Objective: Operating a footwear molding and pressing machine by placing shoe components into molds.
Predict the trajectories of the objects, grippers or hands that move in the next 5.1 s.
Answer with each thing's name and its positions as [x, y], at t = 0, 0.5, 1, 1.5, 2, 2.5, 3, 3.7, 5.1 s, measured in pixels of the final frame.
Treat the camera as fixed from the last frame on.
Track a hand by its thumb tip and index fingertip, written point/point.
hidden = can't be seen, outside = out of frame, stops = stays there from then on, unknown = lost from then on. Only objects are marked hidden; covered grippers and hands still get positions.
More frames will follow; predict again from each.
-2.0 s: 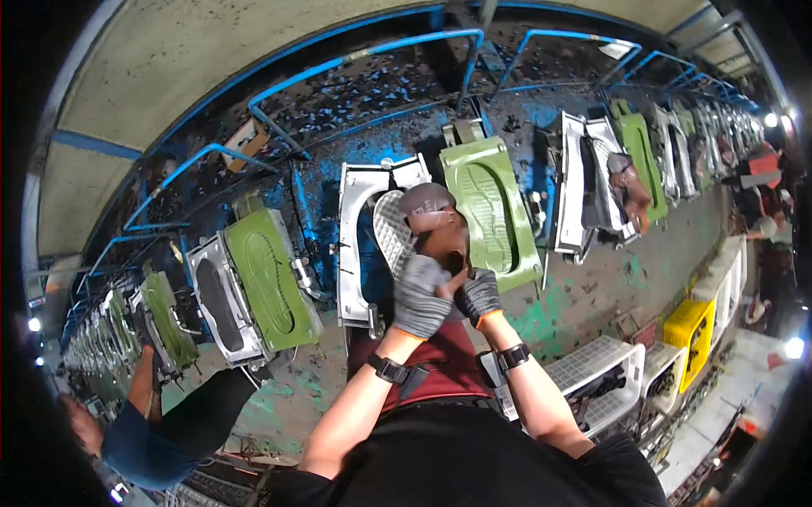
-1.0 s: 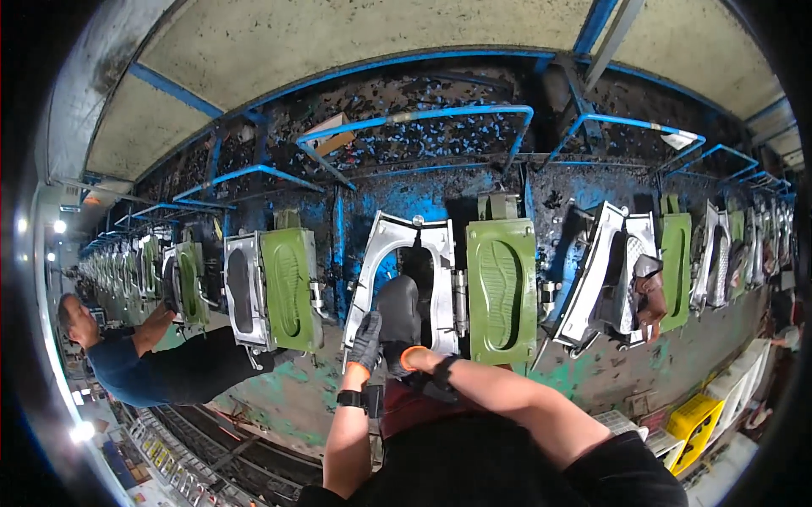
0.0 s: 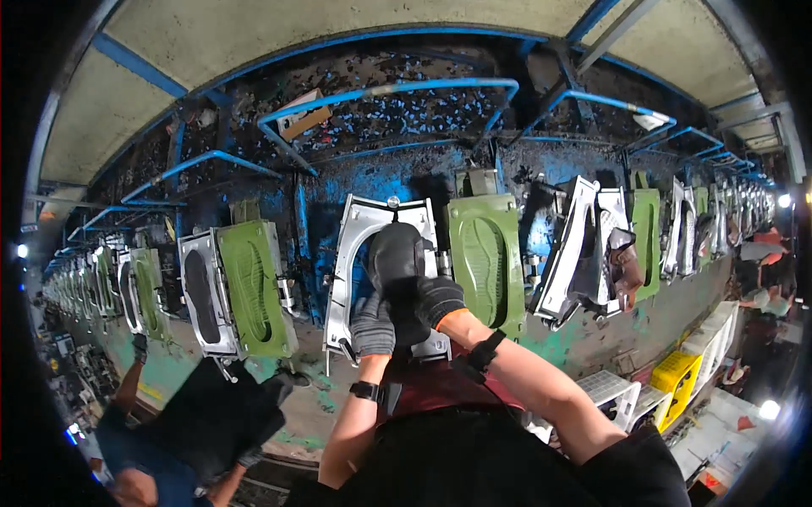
hinged silver mold frame: [346, 269] [343, 278] [372, 285] stops
left hand: [388, 301]/[379, 288] [359, 350]/[352, 332] [396, 347]/[387, 317] [374, 313]/[374, 311] [439, 285]/[419, 242] [437, 260]/[418, 229] [434, 272]/[418, 239] [317, 249]/[343, 246] [629, 288]/[631, 284]
right hand: [412, 297]/[415, 288] [383, 289]/[379, 283] [414, 327]/[403, 290] [413, 334]/[404, 321] [395, 368]/[418, 325] [406, 383]/[416, 338] [402, 377]/[416, 336] [439, 387]/[426, 365] [623, 306]/[623, 300]

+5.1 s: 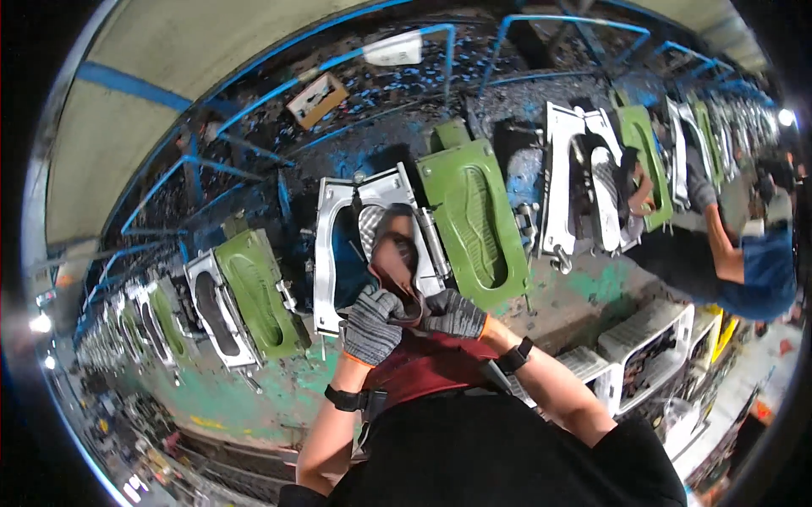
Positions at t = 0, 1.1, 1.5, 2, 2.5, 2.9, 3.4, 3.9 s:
brown sandal upper with black insole: [395, 260] [438, 244] [451, 215] [358, 256] [392, 286] [401, 249] [394, 245] [396, 255]
hinged silver mold frame: [326, 256] [326, 256] [326, 256] [326, 256] [326, 256] [326, 256] [326, 256] [363, 263]
silver quilted shoe last: [376, 238] [376, 238] [391, 254] [388, 312] [392, 292] [401, 255] hidden hidden
left hand: [401, 305]/[397, 300] [404, 304]/[403, 291] [401, 235]/[389, 216] [381, 312]/[377, 297] [374, 273]/[366, 261] [379, 231]/[373, 227] [395, 311]/[377, 289] [396, 342]/[360, 312]
right hand: [423, 322]/[428, 313] [425, 301]/[426, 295] [448, 252]/[457, 255] [404, 292]/[404, 286] [396, 272]/[407, 257] [422, 266]/[430, 261] [362, 272]/[354, 263] [398, 276]/[376, 253]

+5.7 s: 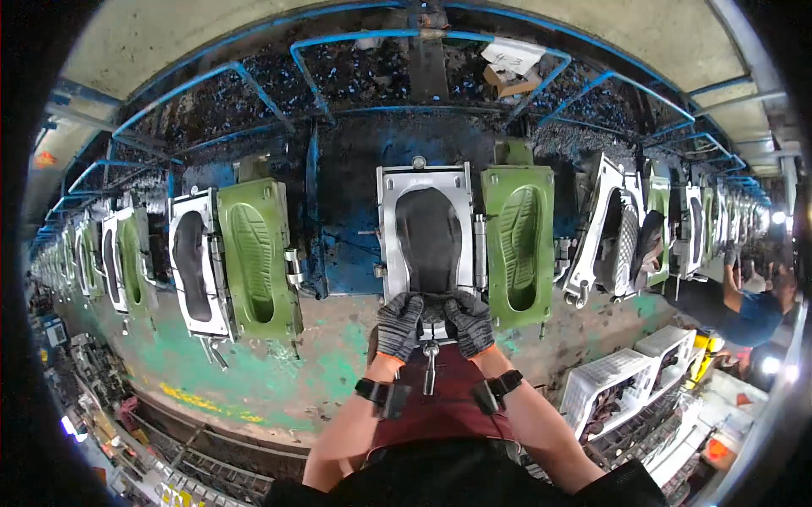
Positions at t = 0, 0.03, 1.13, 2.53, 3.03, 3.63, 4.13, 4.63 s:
brown sandal upper with black insole: [429, 243] [427, 245] [426, 251] [424, 265] [424, 257] [429, 264] [426, 267] [419, 251]
left hand: [423, 303]/[421, 300] [421, 302]/[421, 301] [459, 236]/[443, 201] [379, 239]/[370, 237] [399, 202]/[400, 193] [407, 198]/[406, 188] [431, 190]/[414, 161] [404, 327]/[406, 316]
right hand: [448, 305]/[446, 297] [448, 303]/[445, 297] [420, 359]/[435, 316] [440, 368]/[440, 341] [418, 196]/[416, 186] [410, 224]/[408, 207] [443, 326]/[435, 293] [438, 324]/[431, 317]

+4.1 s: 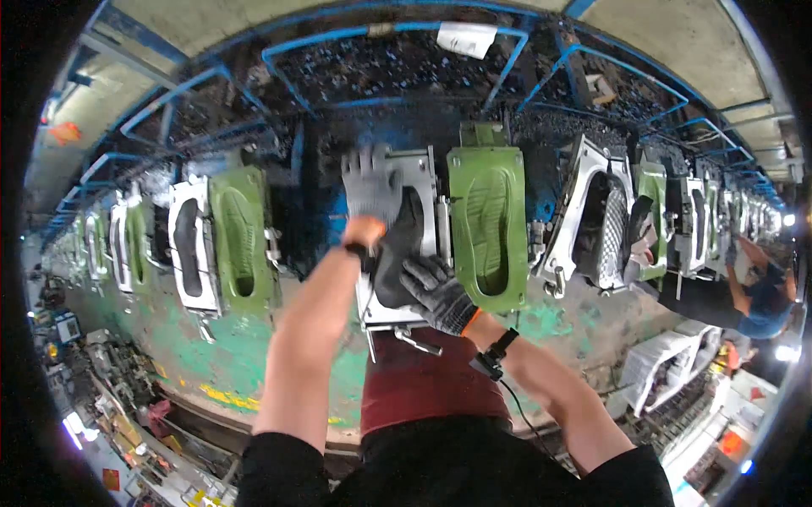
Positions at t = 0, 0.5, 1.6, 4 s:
brown sandal upper with black insole: [400, 247] [394, 232] [393, 235] [433, 232]
dark sandal upper with black insole: [642, 234] [642, 234] [642, 234] [578, 250]
silver quilted shoe last: [613, 234] [613, 234] [613, 234] [605, 250]
left hand: [402, 172]/[385, 145] [380, 306]/[383, 295] [419, 261]/[415, 238] [587, 228]/[575, 225]
right hand: [416, 305]/[407, 273] [412, 304]/[404, 296] [444, 261]/[438, 254] [580, 294]/[570, 281]

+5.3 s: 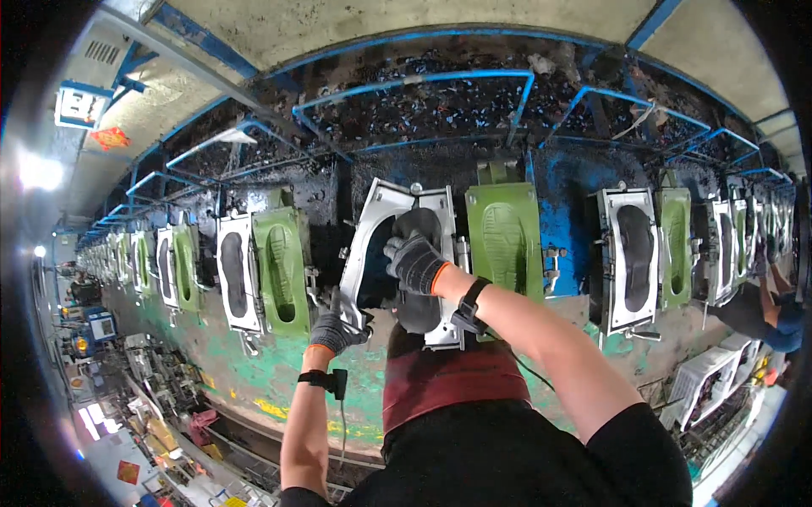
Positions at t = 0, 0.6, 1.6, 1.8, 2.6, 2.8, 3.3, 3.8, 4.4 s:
hinged silver mold frame: [359, 253] [394, 274] [397, 268] stops
left hand: [365, 327]/[344, 288] [405, 261]/[393, 234] [446, 234]/[443, 209] [458, 270]/[438, 235] [366, 223]/[394, 225] [389, 268]/[401, 284] [442, 231]/[446, 220] [593, 287]/[597, 278] [696, 374]/[692, 369]
right hand: [407, 271]/[403, 266] [411, 348]/[430, 301] [422, 376]/[438, 324] [431, 377]/[441, 351] [445, 354]/[443, 347] [451, 363]/[441, 350] [493, 375]/[496, 366] [616, 413]/[609, 415] [659, 436]/[654, 435]

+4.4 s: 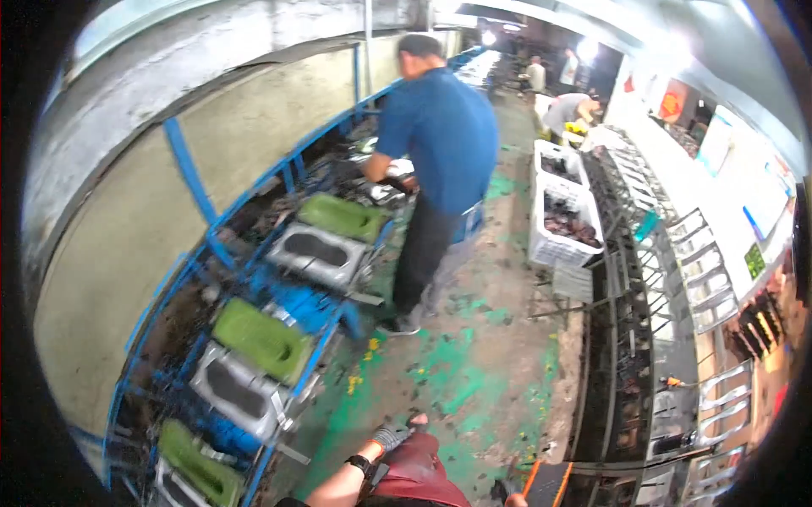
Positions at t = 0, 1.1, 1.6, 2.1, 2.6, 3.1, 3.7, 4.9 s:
brown sandal upper with black insole: hidden [438, 106] [438, 106] [438, 106] [438, 108] [430, 92] [439, 117] [435, 110]
silver quilted shoe last: hidden hidden [434, 112] [434, 112] [434, 112] [432, 124] [444, 132] hidden
left hand: [410, 433]/[408, 430] [514, 234]/[513, 238] [495, 169]/[496, 172] [461, 122]/[458, 124] [456, 115]/[453, 114] [429, 113]/[425, 116] [435, 122]/[431, 128] [443, 122]/[433, 123]
right hand: [499, 478]/[494, 484] [575, 249]/[573, 253] [544, 215]/[546, 218] [489, 141]/[489, 143] [450, 115]/[448, 116] [436, 99]/[440, 101] [447, 124]/[443, 127] [434, 114]/[431, 116]

